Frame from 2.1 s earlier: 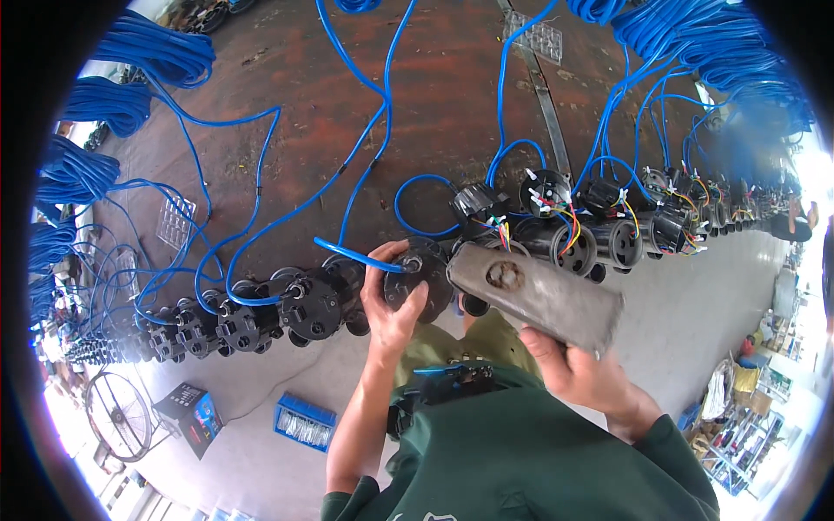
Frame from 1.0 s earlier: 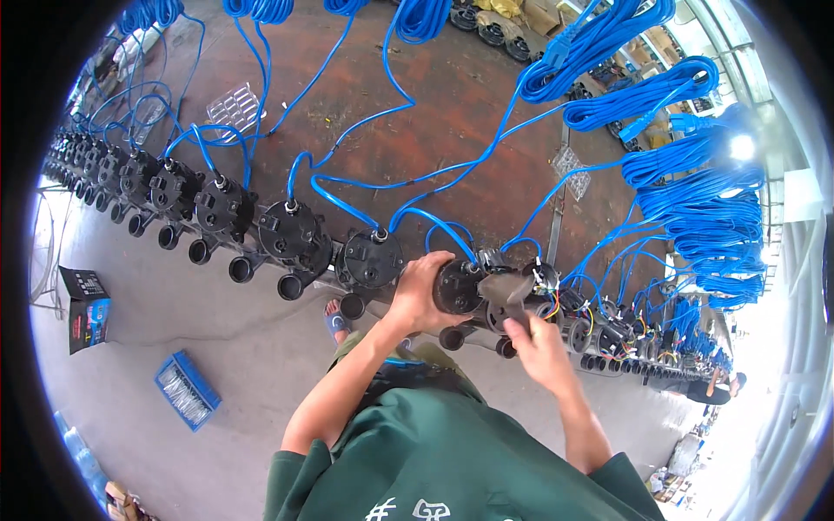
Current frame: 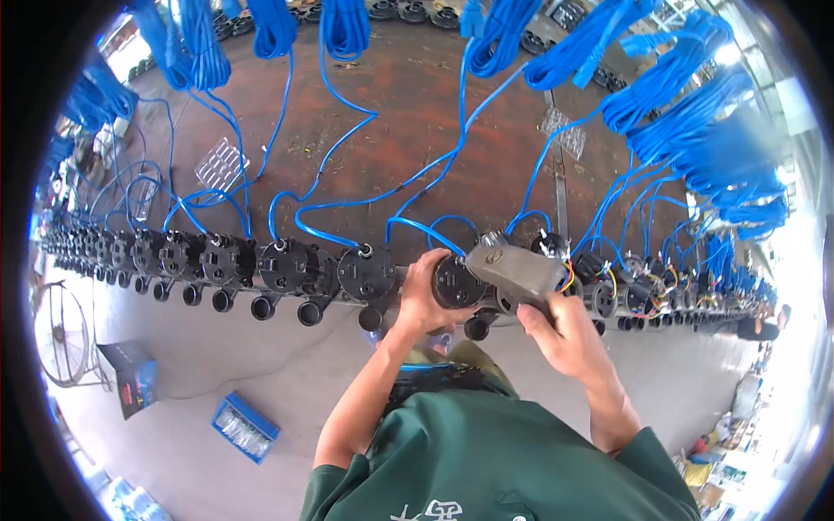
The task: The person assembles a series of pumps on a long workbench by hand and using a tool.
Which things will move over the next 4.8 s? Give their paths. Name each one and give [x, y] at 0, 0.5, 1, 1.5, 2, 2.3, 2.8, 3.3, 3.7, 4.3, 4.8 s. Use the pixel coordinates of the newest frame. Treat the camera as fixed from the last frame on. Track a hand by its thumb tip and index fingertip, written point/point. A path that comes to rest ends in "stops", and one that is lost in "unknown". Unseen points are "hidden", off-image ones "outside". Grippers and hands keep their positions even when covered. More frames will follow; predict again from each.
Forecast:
steel hammer: [517, 274] [521, 307] [530, 336] [532, 321] [594, 338] [595, 306] [566, 293] [589, 295] stops
black pump cap with blue cable: [499, 245] [499, 245] [499, 245] [499, 245] [499, 245] [499, 245] [494, 245] [527, 216] [549, 242] [540, 269] [534, 277]
left hand: [472, 309]/[446, 253] [450, 315]/[407, 264] [450, 325]/[442, 307] [446, 337]/[439, 322] [429, 327]/[423, 324] [436, 321]/[424, 335] [493, 232]/[482, 205] [504, 223]/[518, 193] [539, 258]/[521, 222] [521, 294]/[514, 279] [515, 298]/[488, 253]
right hand: [515, 311]/[520, 308] [523, 338]/[524, 337] [517, 355]/[528, 378] [515, 345]/[528, 365] [579, 352]/[587, 364] [599, 325]/[618, 318] [581, 312]/[594, 291] [589, 270]/[584, 262] [559, 205]/[540, 218] [548, 227]/[538, 241] [546, 237]/[533, 251]

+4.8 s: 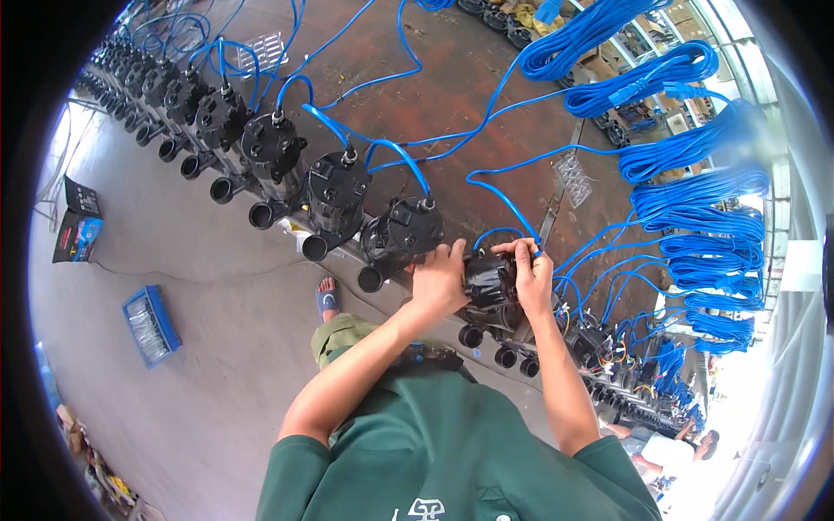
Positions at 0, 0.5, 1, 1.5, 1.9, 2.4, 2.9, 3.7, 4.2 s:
steel hammer: [539, 319] [539, 319] [539, 319] [539, 319] [539, 319] [539, 319] [539, 319] [527, 322] [536, 337]
black pump cap with blue cable: [490, 280] [487, 279] [475, 285] [461, 279] [461, 283] stops
left hand: [462, 295]/[456, 239] [461, 314]/[458, 253] [441, 302]/[441, 255] [477, 283]/[473, 253] [472, 290]/[472, 262] [465, 288]/[461, 248] [468, 310]/[478, 256] [459, 316]/[471, 255] [457, 316]/[470, 255]
right hand: [520, 240]/[501, 251] [517, 243]/[506, 247] [484, 258]/[486, 253] [530, 187]/[522, 194] [469, 306]/[513, 269] [425, 347]/[457, 331] [380, 315]/[392, 315] [546, 353]/[558, 340] [518, 370]/[522, 381]

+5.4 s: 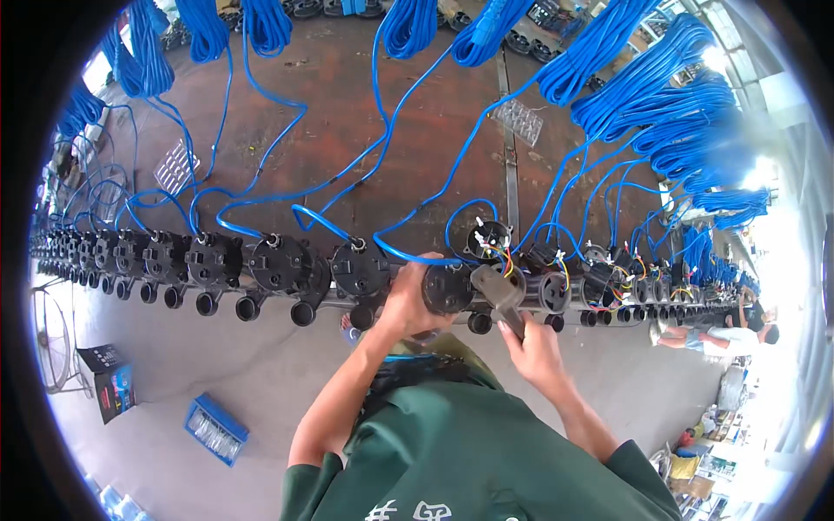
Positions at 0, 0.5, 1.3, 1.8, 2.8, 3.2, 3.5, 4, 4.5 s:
steel hammer: [499, 292] [451, 272] [564, 331] [524, 331] [566, 296] [561, 288] [574, 291] stops
black pump cap with blue cable: [490, 240] [490, 240] [490, 240] [490, 240] [487, 235] [453, 233] [514, 214] [535, 239] [527, 247]
left hand: [453, 317]/[441, 259] [452, 314]/[432, 257] [422, 326]/[393, 279] [434, 333]/[424, 306] [483, 227]/[477, 223] [448, 226]/[449, 222] [495, 216]/[502, 198] [530, 254]/[504, 236] [526, 270]/[507, 264]
right hand: [503, 325]/[515, 329] [476, 316]/[492, 320] [523, 353]/[528, 366] [500, 358]/[510, 373] [581, 315]/[600, 305] [575, 300]/[587, 275] [564, 229]/[554, 229] [532, 215]/[521, 214] [540, 213]/[531, 213]

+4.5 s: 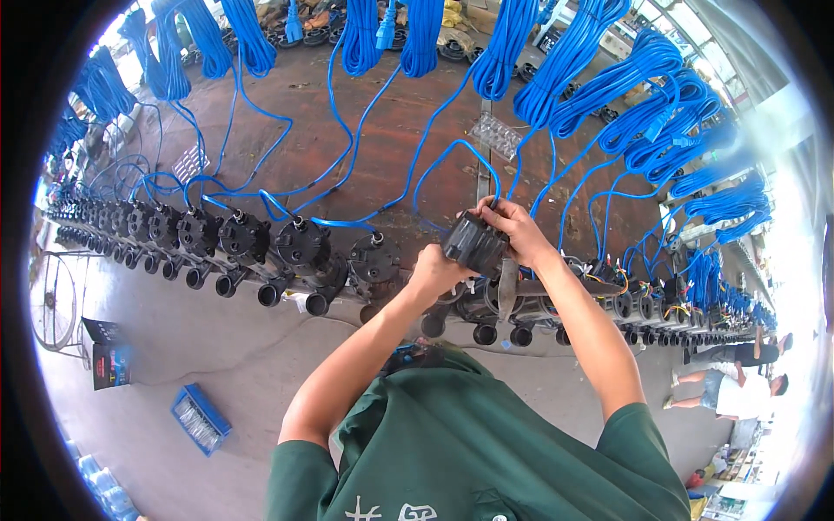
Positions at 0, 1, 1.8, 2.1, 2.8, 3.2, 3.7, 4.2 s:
steel hammer: [508, 288] [508, 288] [508, 288] [508, 288] [512, 284] [522, 289] [510, 281] [533, 274]
black pump cap with blue cable: [476, 244] [466, 271] [456, 275] [446, 273] [441, 279] stops
left hand: [477, 269]/[460, 264] [451, 298]/[442, 272] [446, 300]/[430, 266] [428, 316]/[419, 275] [441, 273]/[431, 259] [443, 284]/[429, 259] stops
right hand: [485, 208]/[478, 209] [492, 225]/[485, 228] [474, 230]/[471, 231] [457, 239]/[455, 237] [535, 296]/[531, 273] [537, 316]/[541, 297] [505, 310]/[510, 305] [514, 299]/[512, 291]

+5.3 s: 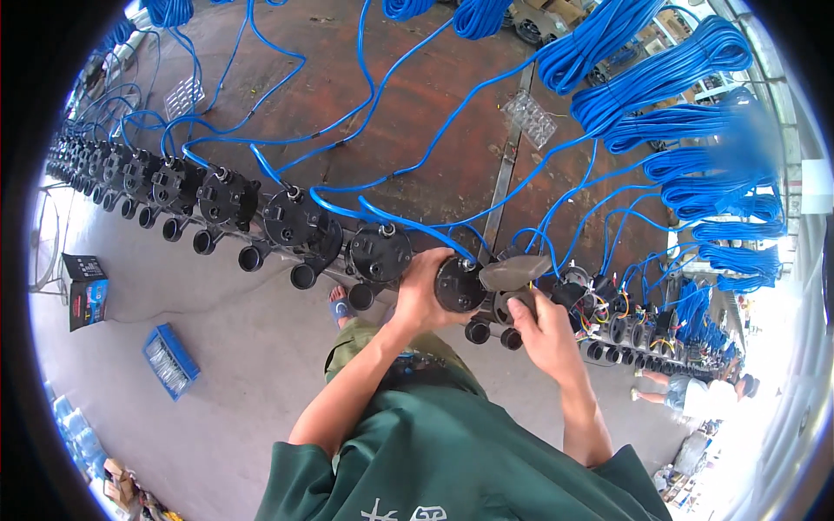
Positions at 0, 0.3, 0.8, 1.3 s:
steel hammer: [515, 276] [467, 291] [516, 288] [496, 293]
right hand: [510, 301]/[515, 295] [464, 312]/[474, 303] [506, 311]/[512, 305] [485, 325]/[490, 316]

